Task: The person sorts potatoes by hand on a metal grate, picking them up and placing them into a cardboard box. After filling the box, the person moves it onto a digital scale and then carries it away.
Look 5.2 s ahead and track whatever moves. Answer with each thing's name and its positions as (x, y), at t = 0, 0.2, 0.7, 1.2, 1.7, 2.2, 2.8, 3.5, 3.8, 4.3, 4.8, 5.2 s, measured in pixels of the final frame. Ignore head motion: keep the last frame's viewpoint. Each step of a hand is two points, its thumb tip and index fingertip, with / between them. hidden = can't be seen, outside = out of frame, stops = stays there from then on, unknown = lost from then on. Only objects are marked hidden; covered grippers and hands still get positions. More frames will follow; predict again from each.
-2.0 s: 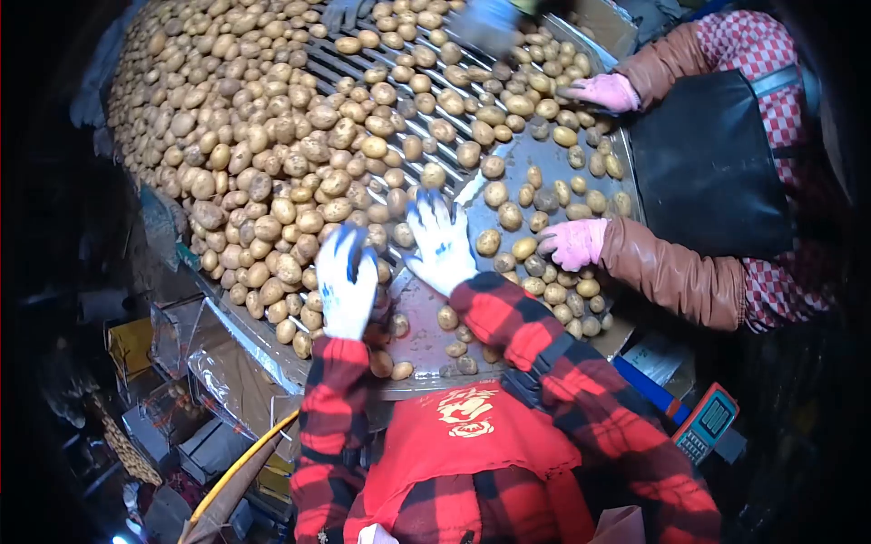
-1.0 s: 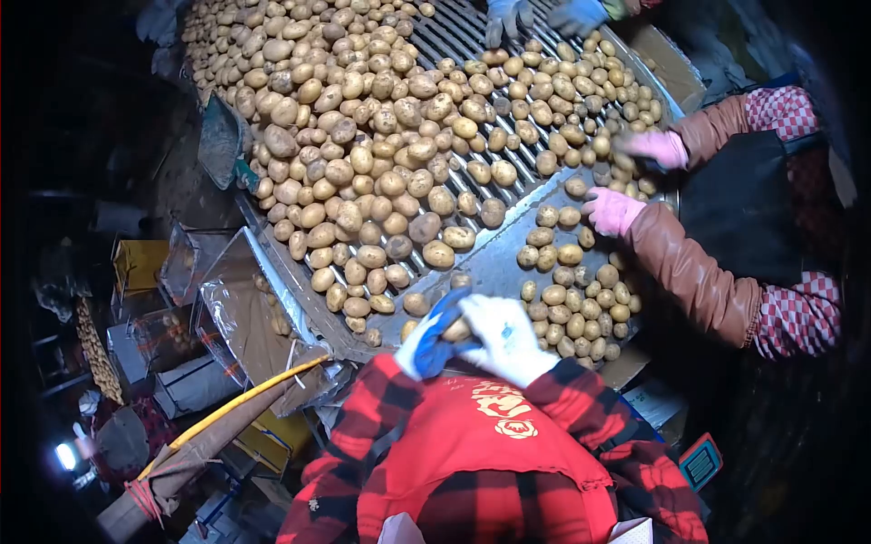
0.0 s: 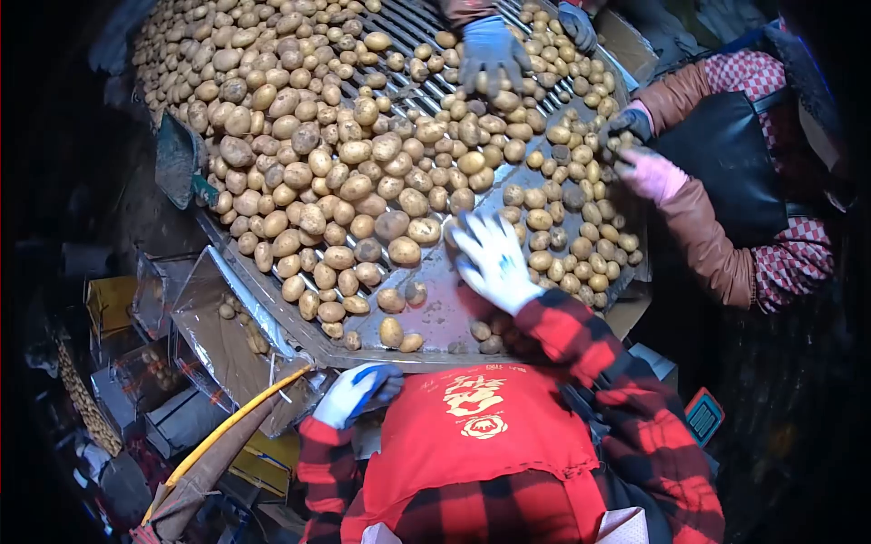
large dark brown potato: (391, 224) (391, 224) (391, 224) (391, 224) (391, 224) (391, 224) (391, 224) (391, 224) (382, 235) (450, 270) (412, 318) (366, 399)
blemished yellow potato: hidden hidden hidden hidden hidden (412, 282) (404, 303) (410, 308) (385, 315) (347, 410) (298, 438) hidden
left hand: (378, 370)/(395, 373) (407, 326)/(420, 319) (433, 267)/(439, 253) (425, 276)/(429, 265) (426, 275)/(431, 264) (398, 259)/(420, 253) (391, 271)/(407, 282) (425, 303)/(430, 267) (390, 292)/(400, 269) (338, 400)/(366, 385) (296, 431)/(297, 402) (342, 400)/(363, 364)
right hand: (462, 267)/(457, 231) (434, 274)/(429, 233) (436, 248)/(432, 211) (437, 187)/(427, 166) (446, 172)/(437, 143) (448, 259)/(438, 228) (469, 177)/(460, 156) (429, 214)/(417, 187) (401, 252)/(381, 222) (451, 277)/(450, 261) (424, 326)/(406, 297) (388, 412)/(350, 365)

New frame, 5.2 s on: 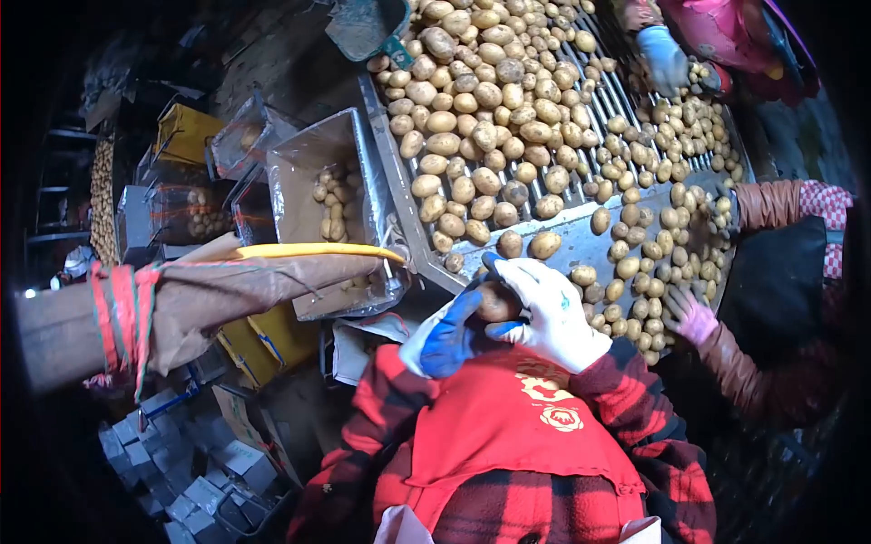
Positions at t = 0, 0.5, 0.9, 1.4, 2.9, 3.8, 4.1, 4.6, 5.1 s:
left hand: (460, 297)/(488, 277) (261, 286)/(259, 283) (448, 321)/(464, 317) (514, 283)/(532, 290) (571, 284)/(578, 291) (355, 289)/(362, 283) (621, 406)/(643, 378) (684, 378)/(692, 362) (722, 337)/(730, 330)
right hand: (499, 331)/(499, 263) (567, 325)/(569, 295) (564, 331)/(569, 309) (547, 254)/(538, 239) (627, 269)/(639, 252) (516, 317)/(517, 299) (536, 333)/(535, 311) (604, 318)/(615, 294) (636, 275)/(647, 249)

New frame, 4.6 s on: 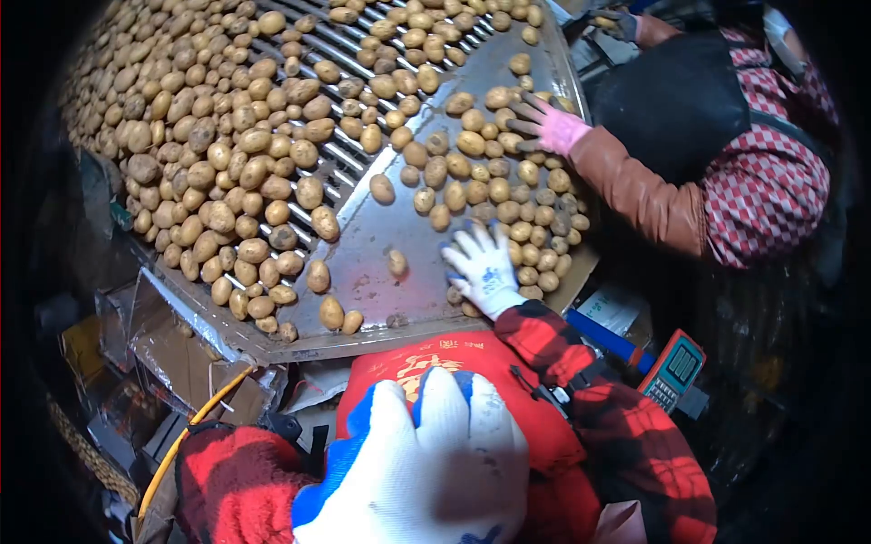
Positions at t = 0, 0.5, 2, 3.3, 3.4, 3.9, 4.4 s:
left hand: (454, 447)/(455, 426) (520, 344)/(541, 312) (334, 116)/(325, 90) (423, 226)/(422, 187) (403, 252)/(407, 217) (315, 251)/(313, 223) (334, 237)/(347, 222)
right hand: (454, 276)/(447, 248) (460, 210)/(454, 177) (354, 134)/(358, 91) (459, 292)/(446, 265) (454, 276)/(443, 244) (379, 248)/(361, 211) (370, 88)/(366, 67)

